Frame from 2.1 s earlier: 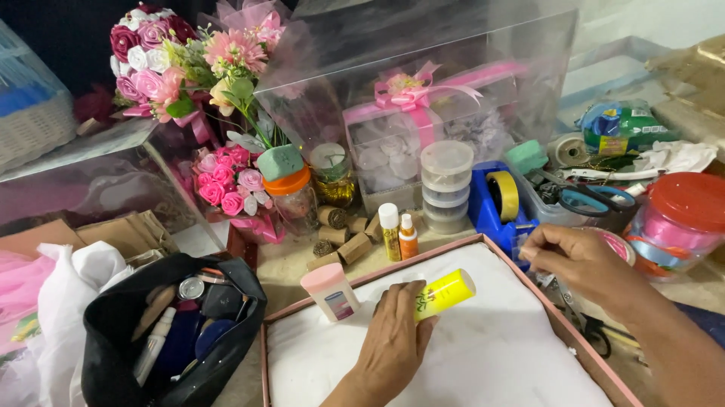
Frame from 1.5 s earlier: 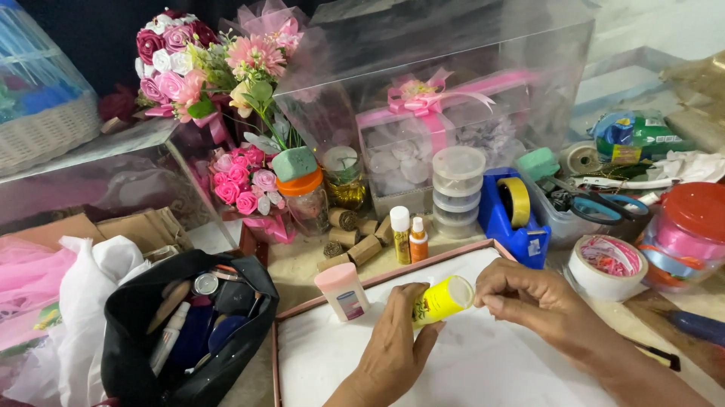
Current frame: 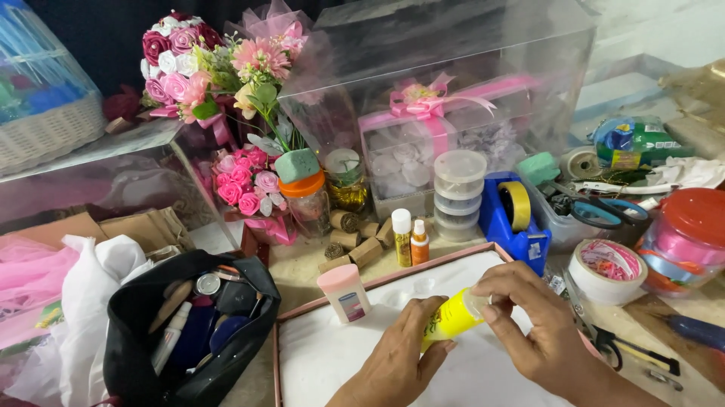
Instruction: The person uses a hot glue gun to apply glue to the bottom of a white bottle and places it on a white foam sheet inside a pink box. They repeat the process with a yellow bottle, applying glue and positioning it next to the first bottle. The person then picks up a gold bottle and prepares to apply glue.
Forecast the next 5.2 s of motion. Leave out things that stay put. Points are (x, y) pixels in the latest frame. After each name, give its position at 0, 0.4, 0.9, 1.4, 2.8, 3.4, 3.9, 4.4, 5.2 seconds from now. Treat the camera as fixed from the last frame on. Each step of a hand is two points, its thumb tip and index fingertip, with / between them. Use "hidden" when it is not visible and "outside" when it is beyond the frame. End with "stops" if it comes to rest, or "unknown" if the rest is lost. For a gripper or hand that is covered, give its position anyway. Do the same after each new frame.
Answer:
yellow bottle with green cap: (446, 321) (445, 324) (455, 329) (461, 300) (471, 344) (499, 336) (489, 341) (503, 359) (505, 355)
blue hot glue gun: (699, 331) (699, 331) (699, 331) (699, 331) (699, 331) outside outside (713, 369) outside
left hand: (451, 343)/(447, 302) (449, 341)/(446, 300) (454, 340)/(447, 305) (430, 318)/(375, 267) (480, 387)/(459, 317) (502, 355)/(498, 320) (496, 360)/(497, 324) (482, 368)/(514, 332) (479, 363)/(511, 329)
right hand: (489, 307)/(474, 294) (481, 305)/(463, 306) (487, 298)/(456, 313) (515, 282)/(483, 286) (486, 307)/(470, 275) outside outside unknown

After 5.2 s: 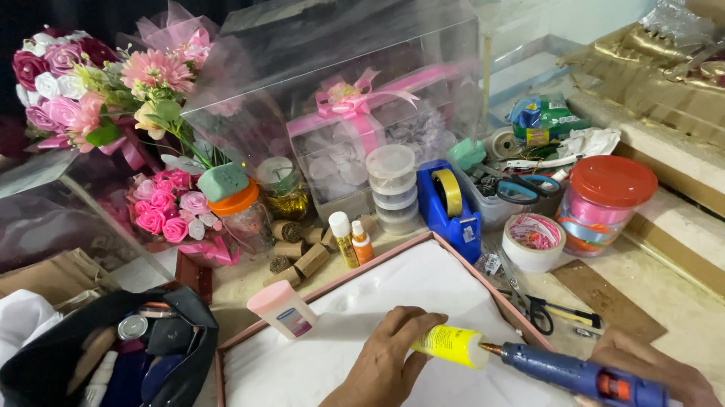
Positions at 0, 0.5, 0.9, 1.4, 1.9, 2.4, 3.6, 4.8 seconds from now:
blue hot glue gun: (583, 376) (582, 375) (583, 377) (582, 375) (569, 378) (562, 380) (560, 380) (541, 383)
right hand: (591, 392)/(588, 383) (577, 389)/(587, 387) (575, 389)/(595, 392) (572, 383)/(587, 384) (575, 341)/(585, 363) (582, 391)/(599, 396) (586, 386)/(593, 392) (556, 401)/(563, 387)

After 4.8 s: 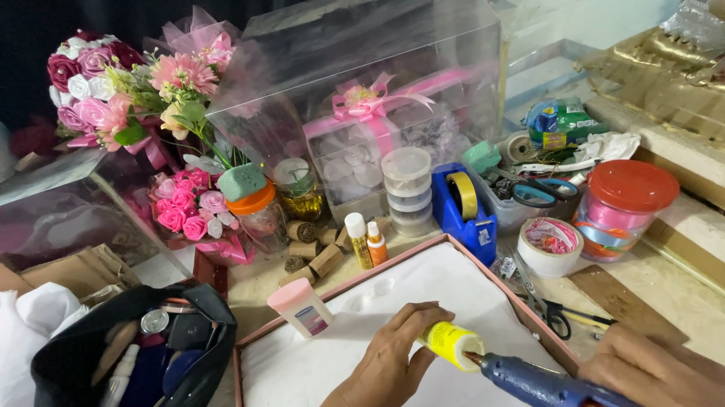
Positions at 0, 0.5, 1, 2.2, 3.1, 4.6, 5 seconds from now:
yellow bottle with green cap: (447, 341) (446, 340) (446, 339) (451, 342) (436, 342) (355, 283) (357, 284)
blue hot glue gun: (558, 388) (571, 382) (560, 387) (663, 295) (693, 324) hidden hidden
left hand: (435, 347)/(452, 316) (434, 346)/(451, 315) (433, 348)/(449, 312) (425, 339)/(447, 311) (411, 356)/(434, 306) (340, 272)/(343, 259) (348, 270)/(344, 256)
right hand: (574, 406)/(581, 393) outside/(570, 369) (593, 391)/(604, 394) (670, 311)/(677, 329) (448, 355)/(438, 330) (353, 297)/(352, 284) (354, 298)/(348, 286)

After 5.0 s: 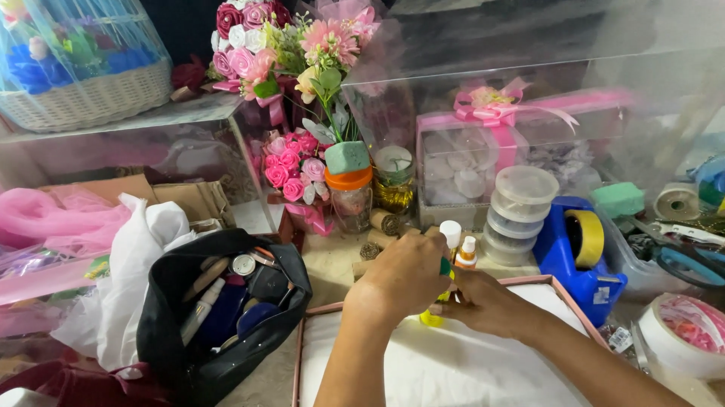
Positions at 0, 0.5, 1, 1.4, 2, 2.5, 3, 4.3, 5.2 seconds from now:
yellow bottle with green cap: (438, 296) (439, 302) (435, 321) (435, 318) (438, 323) (439, 324) (441, 322) hidden (437, 308)
left hand: (437, 280)/(435, 264) (433, 288)/(431, 280) (502, 250)/(467, 225) (497, 259)/(461, 238) (485, 260)/(456, 246) (484, 262)/(457, 246) (485, 260)/(454, 247) (499, 269)/(464, 264) (478, 218)/(451, 198)
right hand: (429, 309)/(425, 294) (434, 317)/(429, 303) (432, 315)/(428, 302) (461, 314)/(462, 307) (468, 320)/(471, 321) (460, 321)/(466, 320) (466, 314)/(469, 323) (469, 310)/(475, 316) (469, 260)/(465, 253)

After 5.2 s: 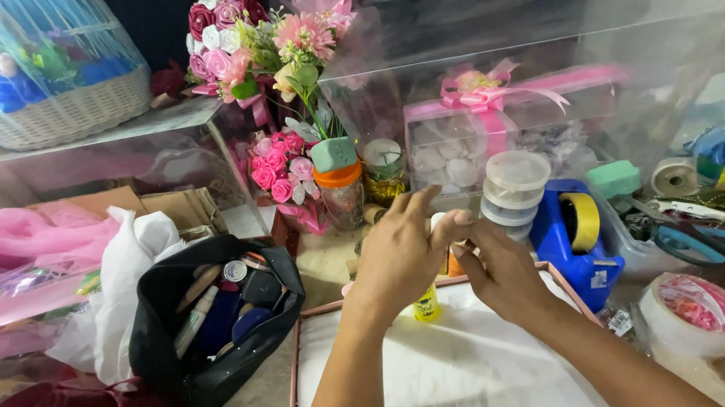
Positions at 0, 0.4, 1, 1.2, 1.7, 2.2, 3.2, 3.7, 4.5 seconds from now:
gold bottle with white cap: (438, 225) (438, 225) (438, 225) (438, 225) (438, 225) (438, 225) (432, 244) (468, 259) (453, 281)
left hand: (457, 210)/(433, 189) (377, 203)/(369, 184) (384, 226)/(384, 213) (389, 230)/(384, 212) (383, 216)/(381, 198) (388, 215)/(387, 191) (394, 215)/(392, 190) stops
right hand: (456, 251)/(452, 244) (408, 278)/(396, 256) (422, 273)/(428, 272) (419, 276)/(416, 271) (407, 271)/(399, 246) (470, 212)/(467, 193) (439, 244)/(445, 218) (484, 249)/(482, 211) (463, 276)/(440, 239)

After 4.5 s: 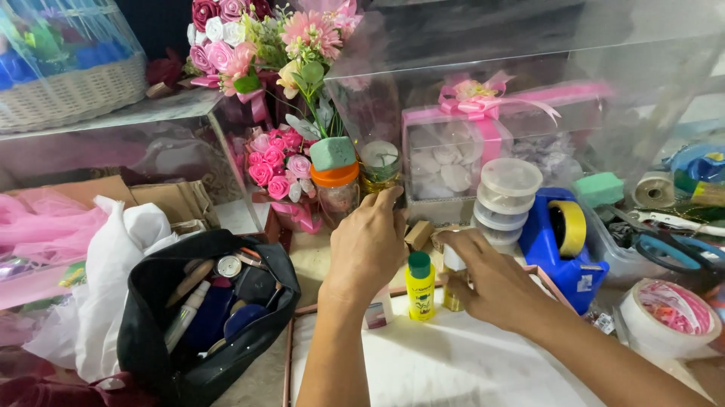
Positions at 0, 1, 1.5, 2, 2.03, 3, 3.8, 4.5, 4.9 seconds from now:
gold bottle with white cap: (454, 278) (461, 290) (454, 280) (518, 234) (518, 231) (594, 265) (541, 261) stops
left hand: (398, 214)/(397, 191) (432, 231)/(430, 214) (433, 231)/(432, 211) (427, 229)/(427, 204) (427, 230)/(428, 205) (544, 241)/(566, 269) (543, 262)/(512, 262) stops
right hand: (459, 276)/(437, 240) (455, 299)/(448, 265) (446, 303)/(432, 260) (512, 233)/(530, 194) (513, 228)/(531, 191) (566, 338)/(585, 322) (572, 249)/(586, 273) (585, 252)/(586, 267) (589, 268)/(599, 284)

